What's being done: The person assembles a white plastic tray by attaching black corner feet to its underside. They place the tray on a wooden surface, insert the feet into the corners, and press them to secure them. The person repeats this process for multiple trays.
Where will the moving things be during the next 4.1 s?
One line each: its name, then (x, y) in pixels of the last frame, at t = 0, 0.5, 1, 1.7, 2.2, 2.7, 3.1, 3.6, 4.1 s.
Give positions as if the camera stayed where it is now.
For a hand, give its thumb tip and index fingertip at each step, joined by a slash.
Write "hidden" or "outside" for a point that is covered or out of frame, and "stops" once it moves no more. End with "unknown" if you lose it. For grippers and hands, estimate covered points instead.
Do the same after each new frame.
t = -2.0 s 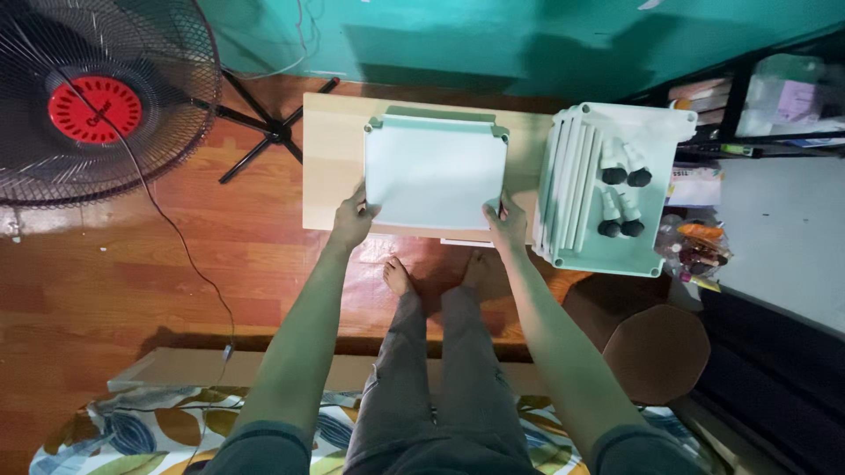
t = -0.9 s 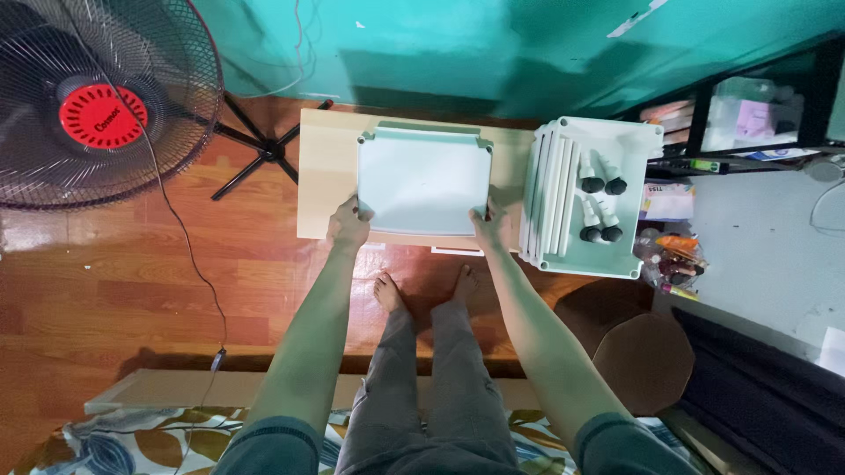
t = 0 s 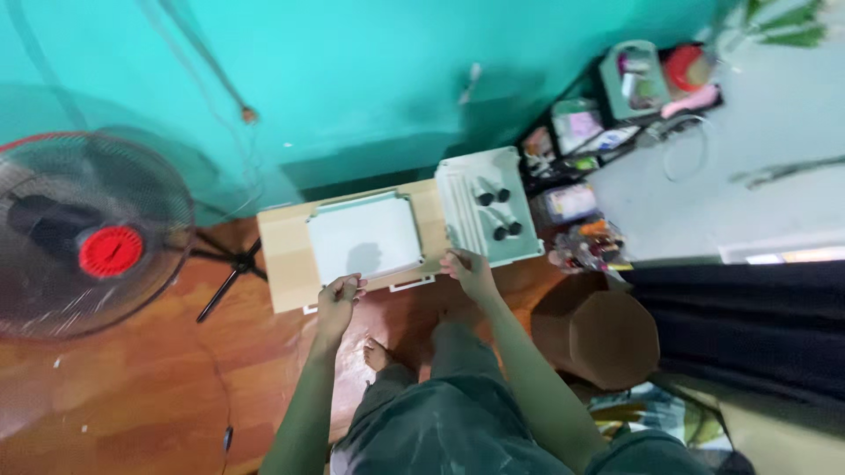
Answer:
black caster foot with white stem: (499, 191) (499, 191) (499, 191) (493, 207) (487, 199) (421, 221) (411, 207) (404, 209) (399, 208)
left hand: (354, 279)/(361, 275) (432, 248)/(437, 250) (470, 239)/(472, 242) (474, 240)/(477, 242) (417, 234)/(421, 235) (397, 233)/(377, 208) (399, 246)/(374, 198) stops
right hand: (451, 255)/(446, 251) (504, 246)/(496, 245) (512, 223)/(508, 218) (490, 210)/(498, 198) (481, 203)/(487, 199) (413, 223)/(425, 210) (406, 209)/(412, 198) (405, 212)/(405, 203) (400, 210)/(404, 208)

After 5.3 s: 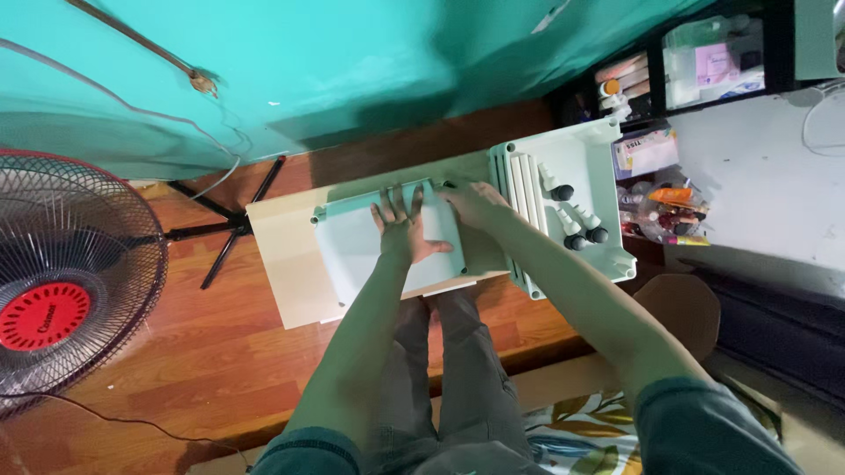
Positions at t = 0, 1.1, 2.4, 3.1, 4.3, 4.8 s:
right hand: (449, 205)/(438, 188) (447, 202)/(441, 183) (450, 195)/(451, 180) (453, 199)/(453, 195) (458, 197)/(446, 173) (436, 181)/(453, 166)

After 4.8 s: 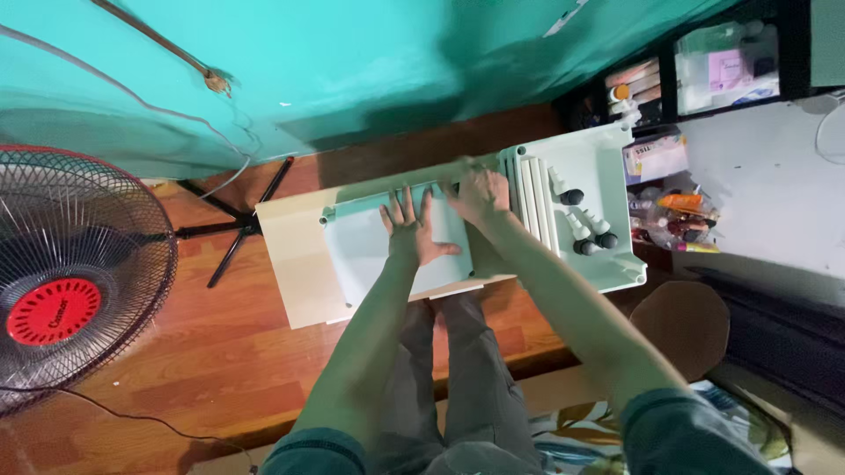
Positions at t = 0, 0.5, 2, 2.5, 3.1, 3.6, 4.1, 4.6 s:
black caster foot with white stem: (602, 235) (602, 235) (602, 235) (602, 235) (604, 250) (534, 286) (418, 315) (360, 361)
left hand: (459, 252)/(424, 187) (458, 254)/(424, 187) (539, 275)/(532, 267) (588, 280)/(582, 277) (580, 276)/(577, 274) (461, 308)/(466, 300) (372, 328)/(382, 319) (335, 365)/(338, 345)
right hand: (445, 185)/(461, 171) (461, 186)/(475, 183) (579, 271)/(574, 279) (611, 269)/(623, 243) (603, 262)/(613, 244) (530, 308)/(534, 276) (413, 340)/(413, 317) (368, 351)/(359, 354)

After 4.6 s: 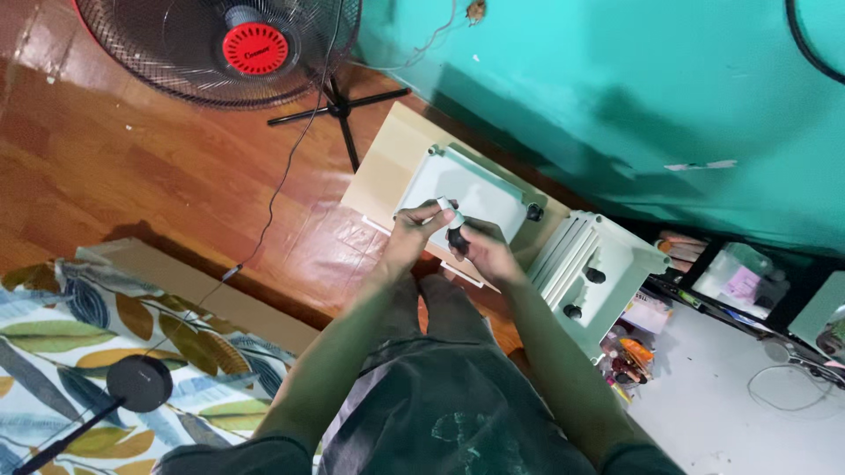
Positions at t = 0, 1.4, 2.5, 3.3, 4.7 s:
black caster foot with white stem: (454, 231) (449, 209) (433, 103) (427, 110) (427, 115)
left hand: (450, 216)/(455, 208) (439, 203)/(443, 199) (457, 187)/(420, 148) stops
right hand: (467, 229)/(453, 228) (446, 220)/(446, 207) (449, 137)/(437, 125) (419, 130)/(435, 128) (434, 146)/(426, 130)

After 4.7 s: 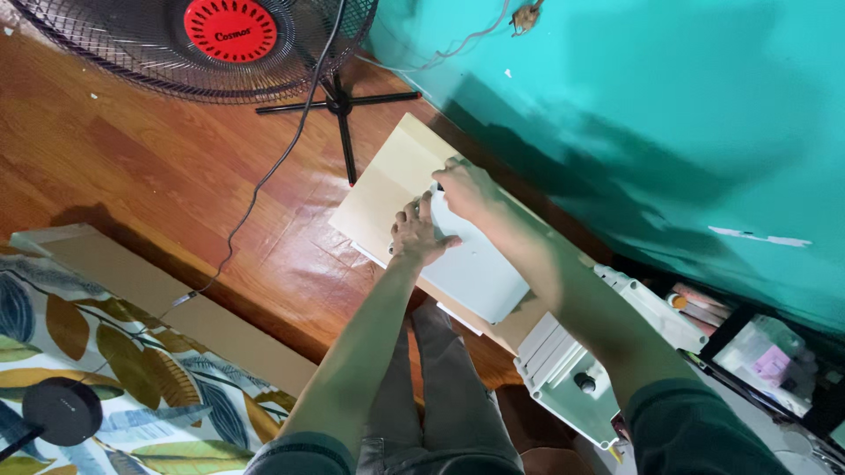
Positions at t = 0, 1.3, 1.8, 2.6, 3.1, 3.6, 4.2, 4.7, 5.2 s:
black caster foot with white stem: (440, 186) (443, 184) (444, 169) (448, 186) (448, 173) (441, 185) (439, 176) (446, 179) (445, 181)
right hand: (442, 196)/(435, 175) (442, 196)/(437, 172) (433, 171)/(443, 160) (449, 197)/(442, 171) (441, 167)/(462, 170) (439, 178)/(455, 180) (441, 183)/(451, 178) (454, 185)/(447, 174) (444, 185)/(450, 168)

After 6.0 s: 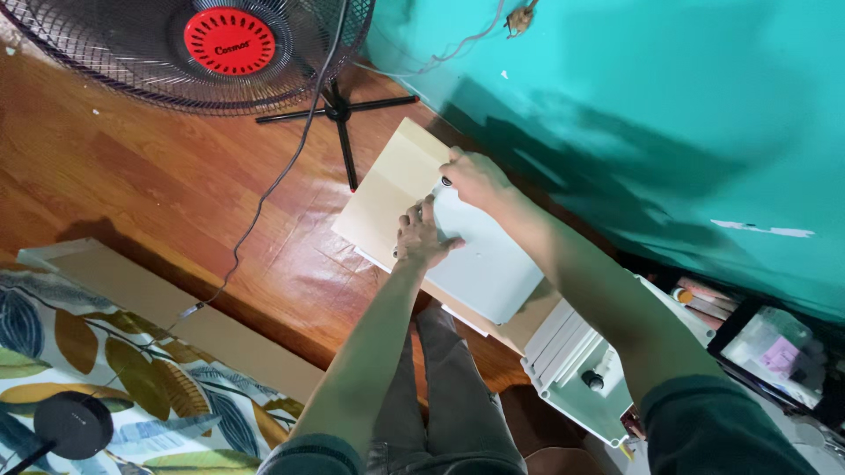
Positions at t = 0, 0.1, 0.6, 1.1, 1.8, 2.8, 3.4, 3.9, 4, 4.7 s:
black caster foot with white stem: (446, 181) (447, 178) (445, 188) (451, 171) (468, 171) stops
black caster foot with white stem: (595, 376) (595, 376) (595, 376) (595, 376) (595, 376) (595, 376) (596, 372) (617, 418) (595, 420) (529, 461)
left hand: (463, 246)/(429, 195) (464, 246)/(428, 195) (465, 247)/(430, 195) (464, 245)/(427, 193) (481, 276)/(477, 263) (610, 388)/(606, 389) (588, 395)/(585, 395) (605, 420)/(598, 399) (602, 431)/(598, 408) outside/(529, 464)
right hand: (457, 183)/(450, 178) (451, 186)/(458, 182) (452, 195)/(441, 178) (445, 173)/(461, 186) (537, 312)/(528, 316) (623, 424)/(614, 428) (607, 384)/(626, 382) (633, 451)/(653, 433) outside/(646, 465) outside

